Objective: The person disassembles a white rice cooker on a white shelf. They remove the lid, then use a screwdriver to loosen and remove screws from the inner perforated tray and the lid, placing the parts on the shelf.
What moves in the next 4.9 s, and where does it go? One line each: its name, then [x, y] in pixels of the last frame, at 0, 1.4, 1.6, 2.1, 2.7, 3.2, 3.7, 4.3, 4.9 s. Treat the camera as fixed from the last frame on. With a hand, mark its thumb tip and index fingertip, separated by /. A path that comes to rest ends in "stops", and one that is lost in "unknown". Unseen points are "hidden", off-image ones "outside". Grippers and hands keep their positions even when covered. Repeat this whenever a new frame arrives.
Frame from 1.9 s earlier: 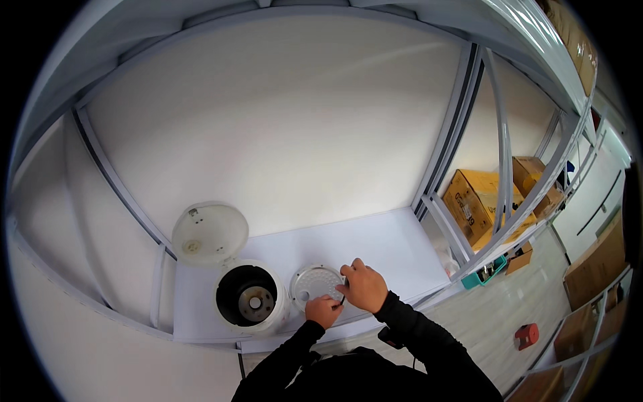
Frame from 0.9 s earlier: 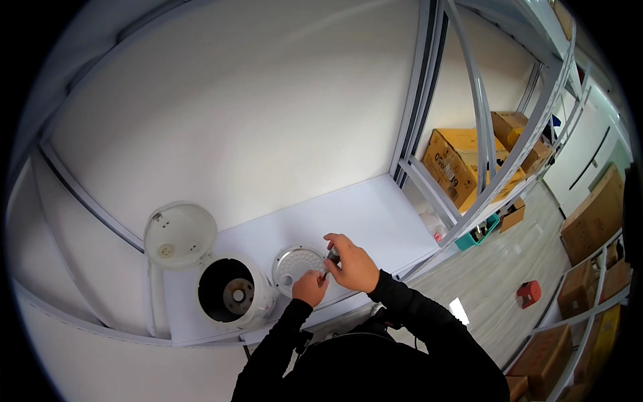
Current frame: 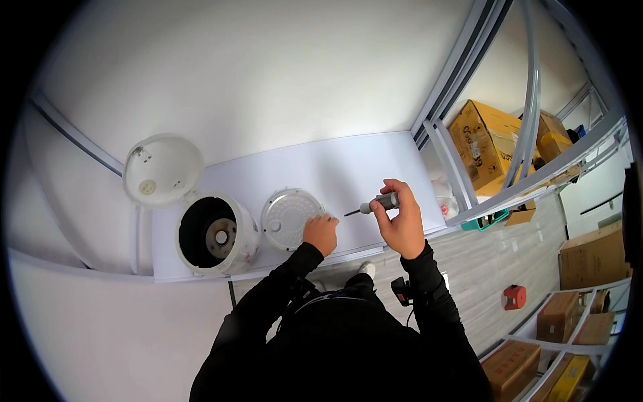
gray-handled screwdriver: [376, 205] [331, 197] [331, 196] [325, 195] stops
left hand: [332, 231]/[335, 223] [324, 225]/[319, 210] stops
right hand: [376, 205]/[386, 184] [330, 199]/[331, 183] [328, 200]/[328, 185] [325, 196]/[327, 183] [317, 199]/[321, 182] [322, 193]/[321, 182] [312, 192]/[316, 180] [328, 190]/[327, 182] [316, 194]/[320, 177]

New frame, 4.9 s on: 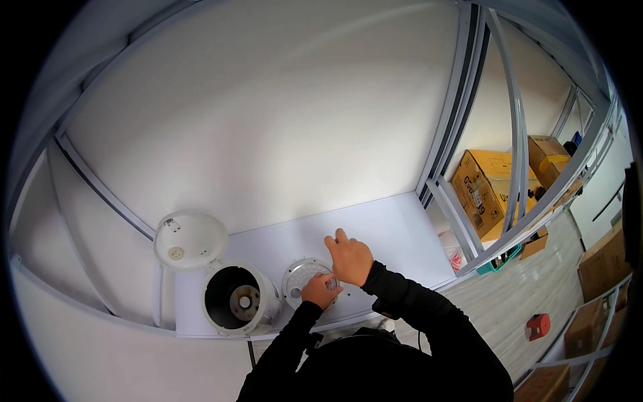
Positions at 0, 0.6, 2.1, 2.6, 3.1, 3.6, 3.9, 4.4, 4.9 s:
left hand: [341, 290]/[334, 277] [339, 281]/[334, 278] [344, 280]/[333, 274] [342, 278]/[332, 272] [344, 281]/[334, 275] [344, 279]/[333, 274] [345, 280]/[334, 275] [344, 280]/[332, 275] [339, 275]/[333, 275]
right hand: [330, 263]/[334, 247] [336, 260]/[336, 247] [331, 262]/[322, 238] [331, 261]/[325, 241] [336, 257]/[329, 234] [328, 258]/[329, 239] [332, 258]/[331, 241] [331, 258]/[329, 239] [336, 256]/[333, 236]

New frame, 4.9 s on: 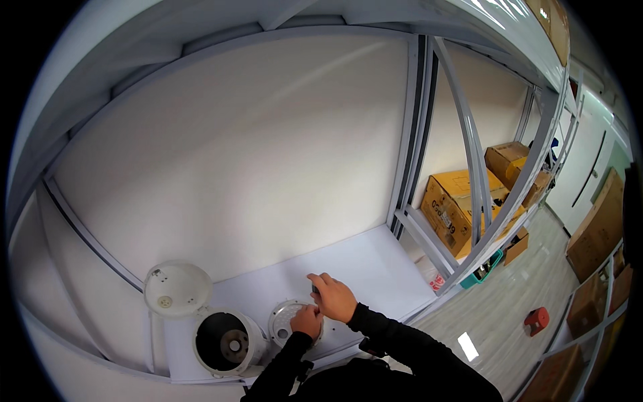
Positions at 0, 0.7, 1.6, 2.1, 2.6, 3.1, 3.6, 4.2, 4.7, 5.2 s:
gray-handled screwdriver: [315, 291] [328, 282] [346, 271] [356, 270] [338, 279] [314, 285] [303, 287] [295, 288] stops
left hand: [322, 313]/[316, 313] [317, 309]/[313, 310] [328, 315]/[329, 315] [325, 318]/[326, 317] [313, 316]/[300, 312] [315, 316]/[294, 304] stops
right hand: [316, 295]/[310, 277] [331, 285]/[328, 264] [351, 270]/[344, 255] [359, 269]/[352, 253] [340, 281]/[341, 266] [313, 289]/[315, 272] [302, 290]/[304, 275] [297, 289]/[291, 277] [290, 292]/[288, 281] [297, 286]/[288, 278]

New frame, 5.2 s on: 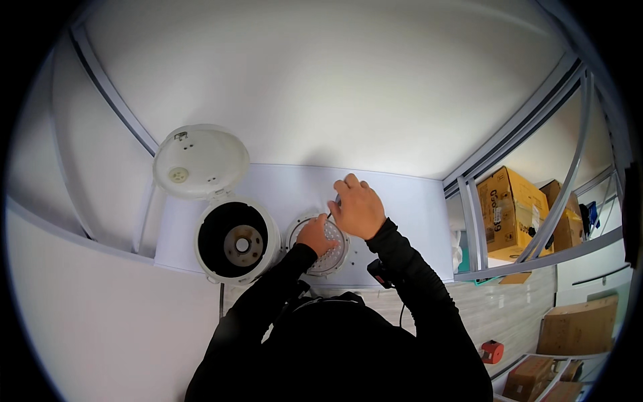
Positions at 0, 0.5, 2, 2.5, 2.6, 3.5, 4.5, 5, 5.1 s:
gray-handled screwdriver: [337, 201] [337, 204] [337, 203] [336, 205] [337, 204] [395, 201] [407, 220] [348, 218] [338, 212]
left hand: [335, 244]/[325, 217] [334, 246]/[326, 219] [329, 222]/[326, 216] [328, 219]/[325, 216] [328, 219]/[325, 217] [349, 227]/[348, 227] [352, 232]/[348, 230] [308, 236]/[292, 224] [309, 237]/[293, 223]
right hand: [342, 203]/[337, 191] [341, 204]/[342, 192] [337, 203]/[337, 195] [336, 201]/[338, 193] [336, 202]/[339, 193] [401, 191]/[405, 190] [411, 215]/[416, 210] [351, 220]/[354, 208] [340, 214]/[342, 203]

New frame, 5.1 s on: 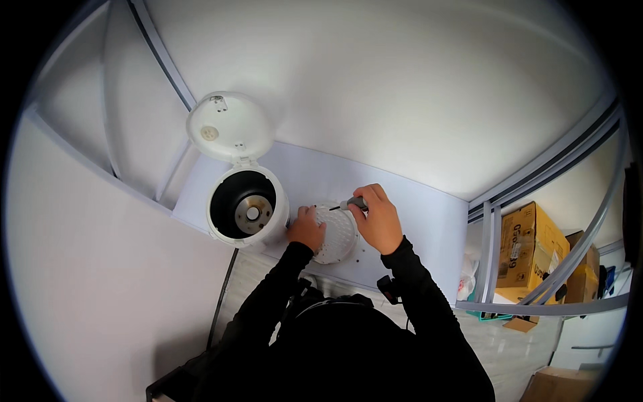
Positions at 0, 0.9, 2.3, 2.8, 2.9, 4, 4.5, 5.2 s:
gray-handled screwdriver: [352, 204] [326, 195] [318, 191] [318, 184] [319, 185] [322, 191] [322, 190] [332, 183]
left hand: [323, 225]/[311, 208] [327, 228]/[314, 209] [326, 226]/[314, 209] [326, 227]/[313, 211] [326, 227]/[313, 211] [325, 227]/[314, 208] [324, 223]/[316, 208] [319, 205]/[317, 203]
right hand: [353, 206]/[357, 196] [325, 196]/[328, 189] [315, 193]/[317, 180] [319, 186]/[324, 176] [320, 186]/[325, 176] [325, 187]/[326, 179] [319, 190]/[322, 179] [333, 180]/[335, 170]

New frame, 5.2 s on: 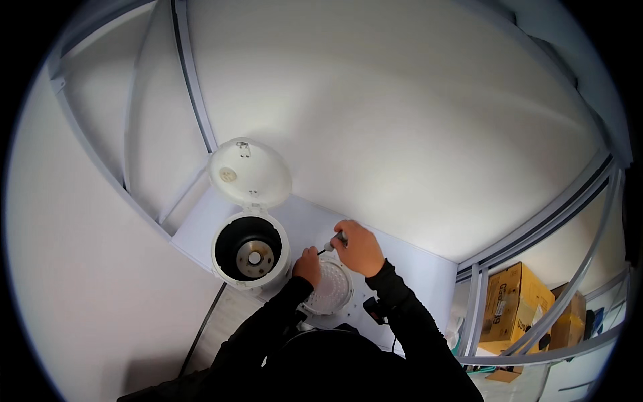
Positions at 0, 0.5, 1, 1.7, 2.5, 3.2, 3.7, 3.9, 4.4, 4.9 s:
gray-handled screwdriver: [336, 241] [402, 242] [420, 270] [389, 275] [325, 293] [305, 276] [297, 273] stops
left hand: [317, 257]/[315, 255] [349, 272]/[352, 270] [359, 296]/[358, 294] [339, 296]/[334, 290] [304, 310]/[304, 298] [307, 306]/[305, 289] stops
right hand: [337, 238]/[340, 229] [405, 235]/[412, 228] [422, 262]/[429, 257] [393, 270]/[400, 265] [322, 291]/[332, 285] [303, 275]/[311, 266] [297, 269]/[305, 263] [303, 275]/[310, 264] [298, 273]/[301, 260] [305, 272]/[304, 266]

